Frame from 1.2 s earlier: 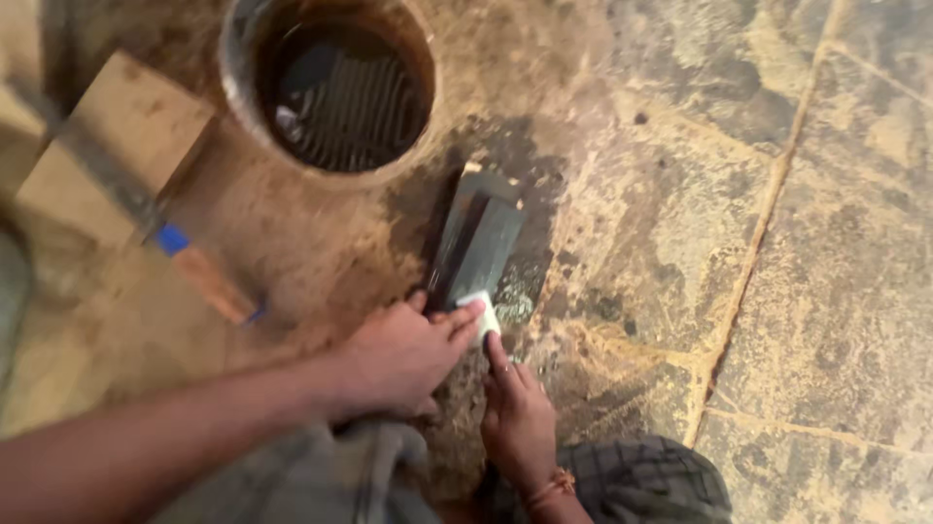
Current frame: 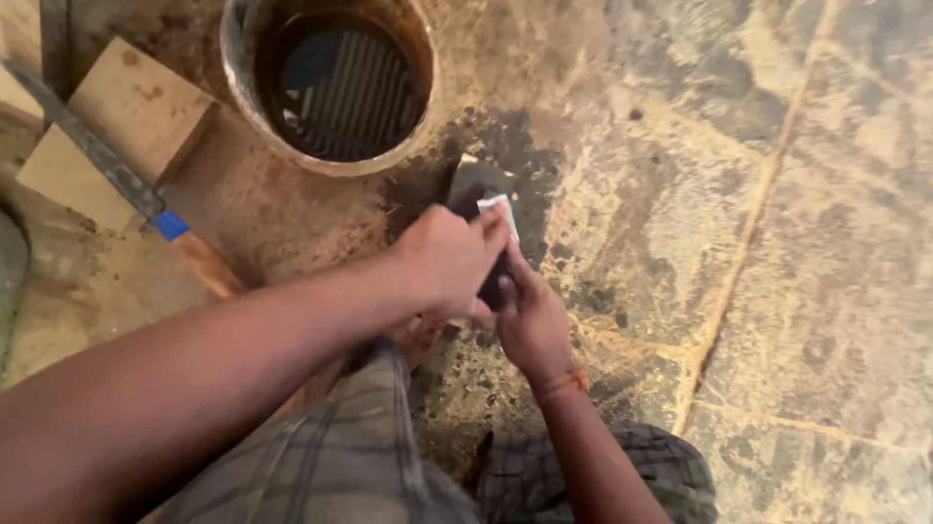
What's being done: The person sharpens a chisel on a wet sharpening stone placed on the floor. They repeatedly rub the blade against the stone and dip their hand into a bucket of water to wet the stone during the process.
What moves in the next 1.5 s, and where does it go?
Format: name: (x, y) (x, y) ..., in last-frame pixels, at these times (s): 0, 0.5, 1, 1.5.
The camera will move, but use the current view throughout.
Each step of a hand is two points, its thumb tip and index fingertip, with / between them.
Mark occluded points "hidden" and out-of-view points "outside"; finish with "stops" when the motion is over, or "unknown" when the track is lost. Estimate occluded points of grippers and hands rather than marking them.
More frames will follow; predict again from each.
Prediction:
left hand: (482, 332)/(500, 217) (470, 338)/(488, 225) (478, 333)/(498, 219) (478, 338)/(519, 230)
right hand: (506, 283)/(509, 245) (504, 292)/(503, 253) (513, 286)/(515, 249) (522, 295)/(526, 247)

